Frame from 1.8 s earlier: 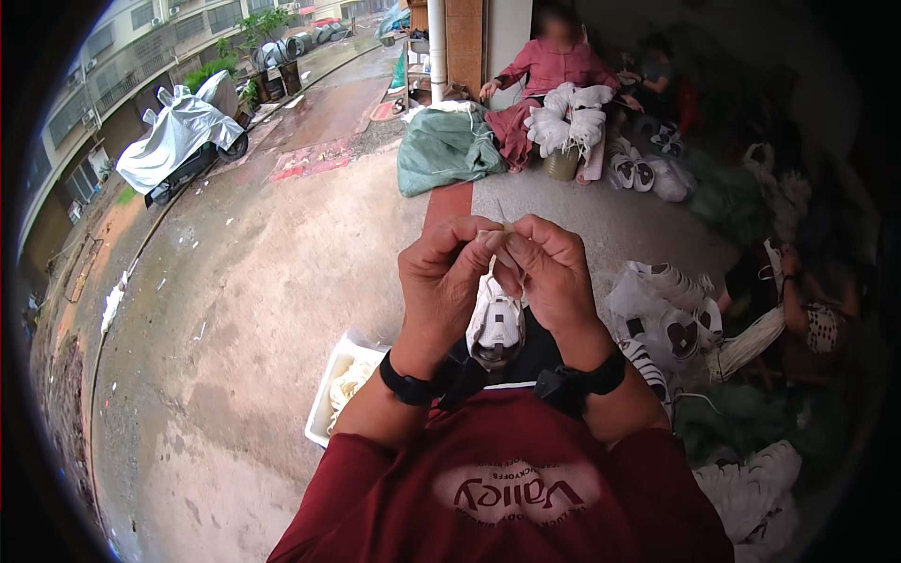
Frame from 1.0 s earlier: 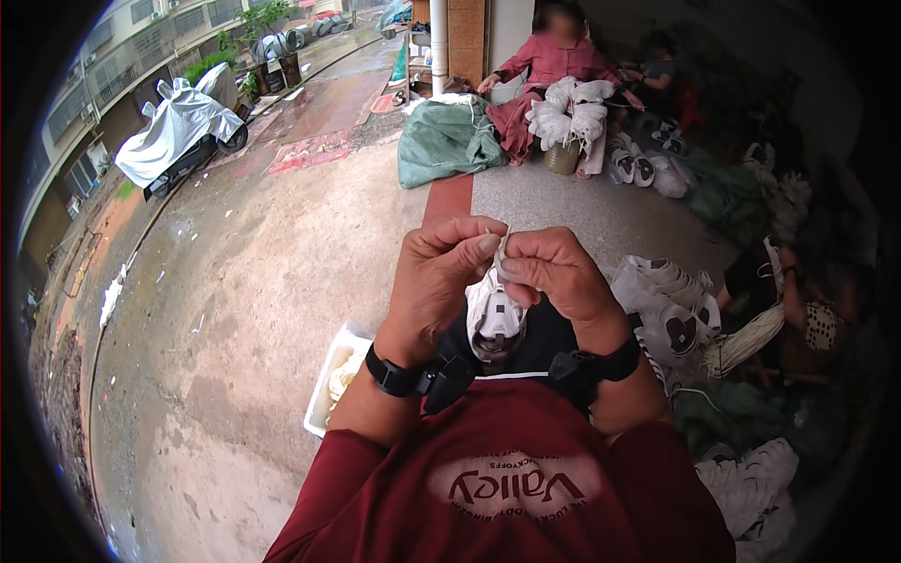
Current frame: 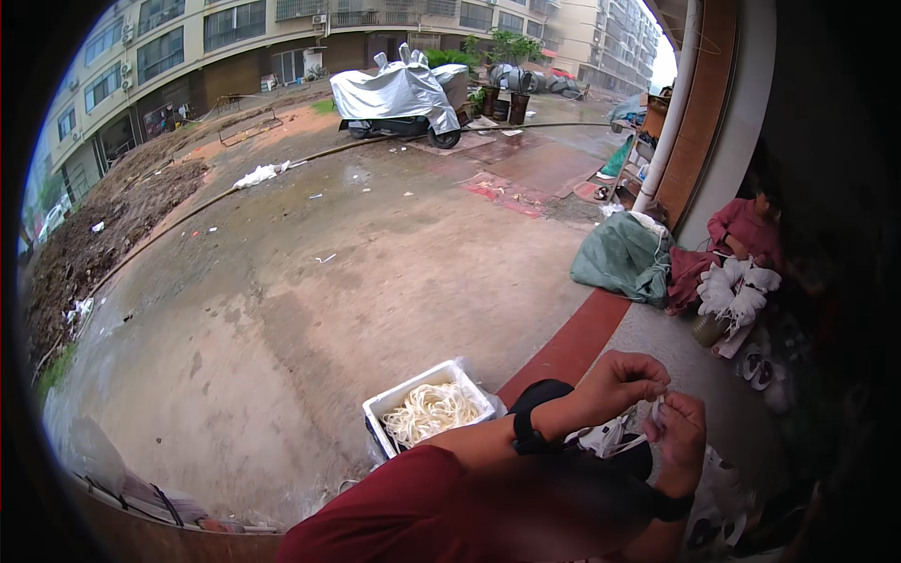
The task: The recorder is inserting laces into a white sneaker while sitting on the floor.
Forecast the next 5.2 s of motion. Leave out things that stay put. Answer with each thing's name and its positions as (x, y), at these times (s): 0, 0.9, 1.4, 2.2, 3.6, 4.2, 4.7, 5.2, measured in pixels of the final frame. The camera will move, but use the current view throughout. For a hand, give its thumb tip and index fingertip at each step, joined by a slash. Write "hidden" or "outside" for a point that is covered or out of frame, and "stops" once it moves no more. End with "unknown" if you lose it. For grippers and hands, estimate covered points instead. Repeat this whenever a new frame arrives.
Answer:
white flat shoelace: (659, 405) (640, 376) (646, 382) (601, 433) (580, 438) (579, 445) (609, 455) (606, 452)
white sneaker with brown trim: (614, 434) (614, 434) (611, 428) (611, 420) (598, 412) (596, 431) stops
left hand: (658, 390)/(663, 386) (617, 337)/(621, 326) (599, 418)/(601, 407) (607, 471)/(589, 463) (605, 469)/(585, 461) (623, 473)/(587, 473) (605, 524)/(605, 510) (617, 508)/(609, 495)
right hand: (664, 408)/(653, 421) (646, 408)/(642, 418) (681, 360)/(671, 362) (622, 423)/(618, 428) (608, 410)/(608, 410) (610, 403)/(603, 413) (630, 421)/(623, 426) (597, 444)/(605, 424)

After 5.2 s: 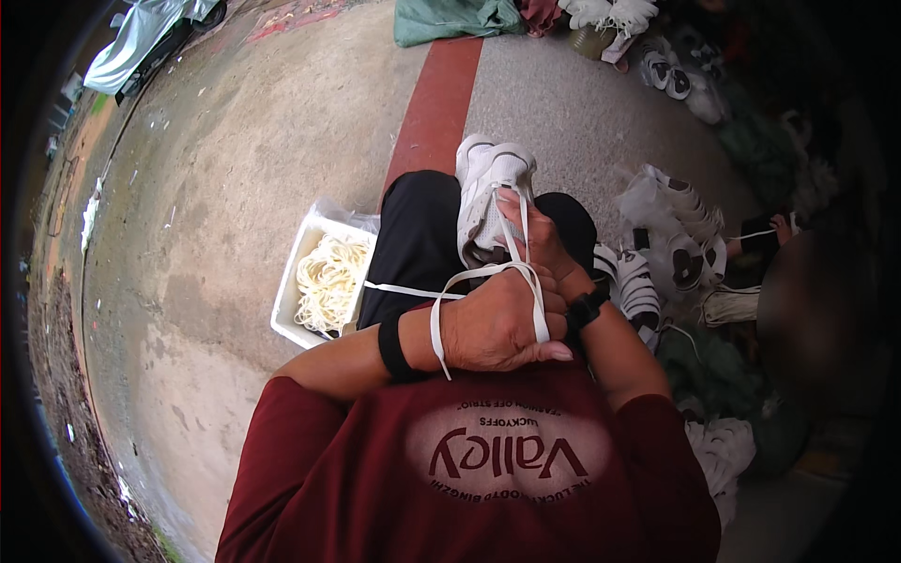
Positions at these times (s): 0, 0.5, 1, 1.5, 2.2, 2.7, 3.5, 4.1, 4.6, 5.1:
white flat shoelace: (515, 253) (483, 229) (495, 197) (498, 193) (508, 199) (501, 192) stops
left hand: (565, 357)/(544, 336) (522, 290)/(497, 274) (265, 273)/(275, 286) (469, 188)/(453, 184) (487, 189)/(481, 190) (371, 210)/(373, 210) (282, 317)/(276, 324) (471, 218)/(462, 220) (466, 202)/(458, 205) (489, 209)/(483, 215)
right hand: (505, 231)/(501, 202) (505, 168)/(504, 186) (623, 296)/(624, 301) (518, 219)/(526, 205) (515, 216)/(525, 198) (601, 239)/(603, 245) (634, 323)/(640, 323) (527, 195)/(533, 201) (525, 192)/(531, 199) (517, 194)/(523, 198)

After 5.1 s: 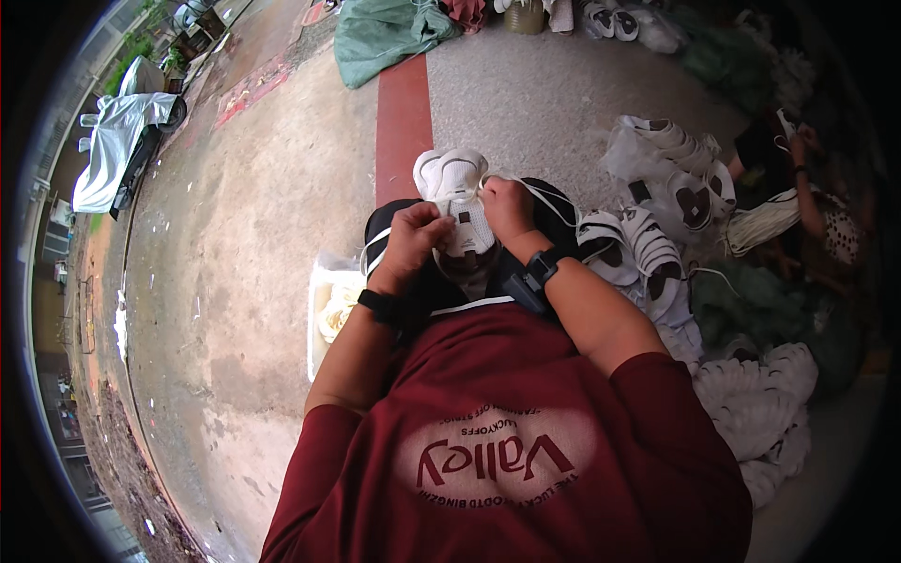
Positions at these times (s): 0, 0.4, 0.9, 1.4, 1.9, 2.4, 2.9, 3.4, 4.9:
white flat shoelace: (465, 194) (485, 176) (432, 210) (447, 210) (445, 196) (453, 193) (454, 188) (447, 199) (466, 200)
white sneaker with brown trim: (463, 217) (467, 208) (464, 199) (449, 203) (456, 211) (457, 213) stops
left hand: (450, 219)/(447, 226) (476, 203)/(472, 205) (480, 231)/(476, 224) (437, 211)/(435, 216) (441, 200)/(436, 198) (441, 195)/(439, 191) (456, 216)/(452, 216) (444, 213)/(446, 211) (380, 224)/(379, 221)
right hand: (480, 194)/(488, 196) (483, 198)/(482, 199) (499, 201)/(503, 204) (459, 212)/(461, 210) (462, 214)/(460, 203) (470, 203)/(457, 195) (462, 202)/(458, 200) (454, 208)/(454, 207) (538, 187)/(539, 191)

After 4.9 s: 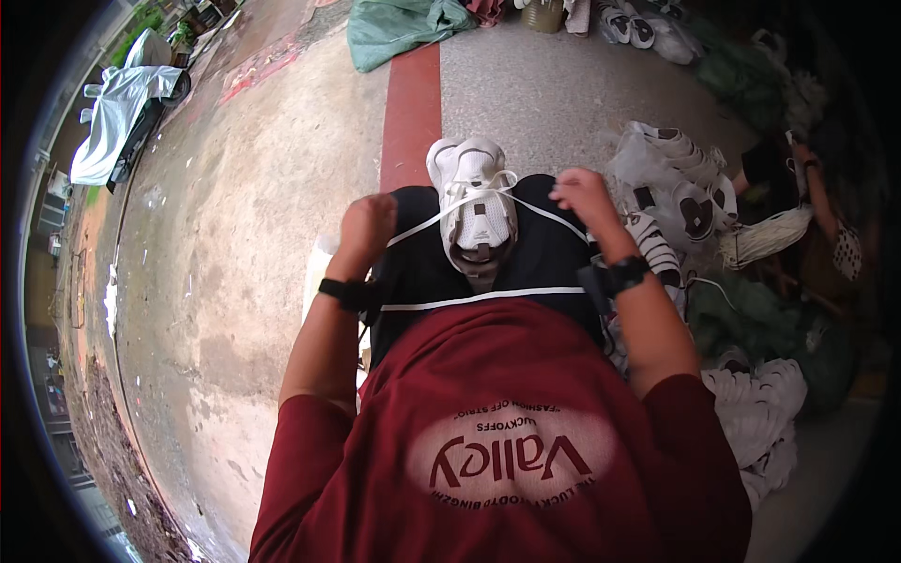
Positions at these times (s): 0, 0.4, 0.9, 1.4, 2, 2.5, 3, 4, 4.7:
white flat shoelace: (481, 191) (481, 192) (480, 191) (481, 195) (491, 196) (497, 196) (477, 202) (499, 222) (435, 191)
left hand: (392, 209)/(391, 206) (451, 190)/(443, 187) (463, 193)/(462, 199) (459, 185)/(462, 194) (456, 196)/(444, 205) (441, 214)/(427, 223) (373, 242)/(365, 248) (476, 177)/(476, 176) (270, 167)/(274, 174)
right hand: (555, 185)/(555, 190) (510, 169)/(508, 179) (506, 192)/(509, 203) (509, 189)/(519, 207) (543, 186)/(547, 178) (583, 198)/(590, 193) (565, 237)/(569, 240) (539, 263)/(541, 257) (612, 236)/(612, 235)

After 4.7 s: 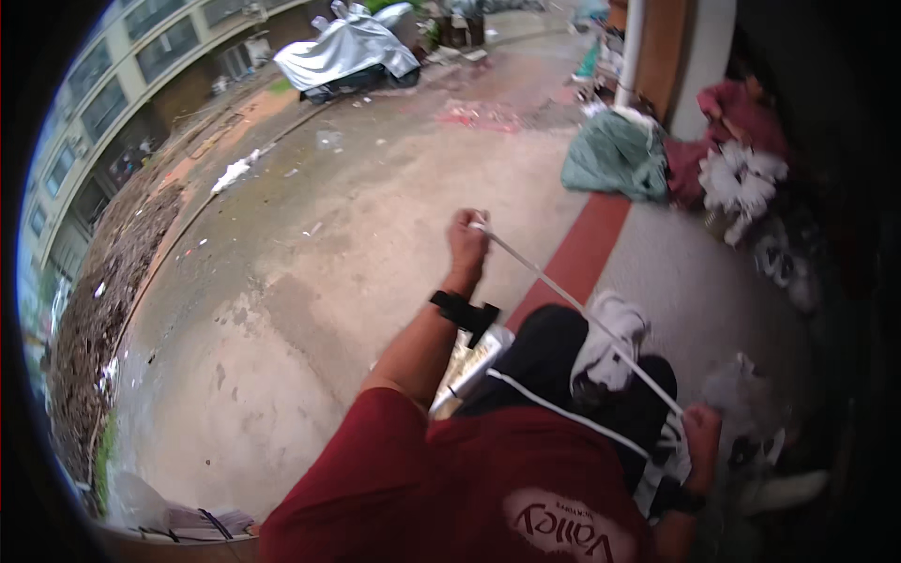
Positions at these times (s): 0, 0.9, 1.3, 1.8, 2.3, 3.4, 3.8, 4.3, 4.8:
white flat shoelace: (591, 321) (613, 342) (609, 342) (604, 340) (608, 343) (610, 337) (618, 340) stops
left hand: (484, 218)/(483, 225) (588, 331)/(583, 327) (546, 327)/(541, 324) (384, 341)/(382, 342) (496, 341)/(488, 344) (587, 334)/(586, 335) (607, 347)/(602, 352) (619, 358)/(612, 355) (612, 358)/(606, 356)
right hand: (682, 419)/(681, 419) (637, 361)/(637, 364) (653, 377)/(652, 379) (691, 498)/(687, 499) (662, 429)/(667, 439) (628, 350)/(632, 354) (623, 355)/(627, 359) stops

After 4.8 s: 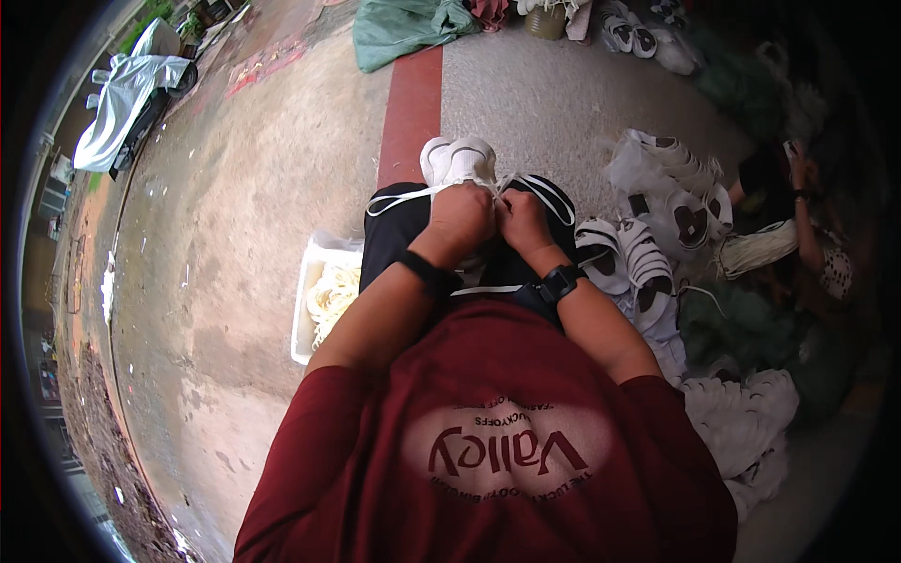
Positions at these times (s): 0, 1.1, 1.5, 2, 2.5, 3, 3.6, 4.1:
white flat shoelace: (481, 183) (461, 191) (459, 189) (451, 188) (478, 205) (461, 189) (478, 192) (477, 193)
left hand: (478, 211)/(472, 212) (453, 198)/(448, 201) (458, 209)/(452, 207) (446, 203)/(446, 198) (467, 209)/(463, 197) (449, 210)/(448, 206) (451, 213)/(447, 217) (454, 209)/(453, 210)
right hand: (497, 201)/(501, 203) (471, 201)/(465, 197) (474, 210)/(467, 206) (457, 203)/(458, 199) (512, 217)/(515, 222) (482, 221)/(480, 215) (495, 201)/(493, 209) (496, 200)/(495, 210)

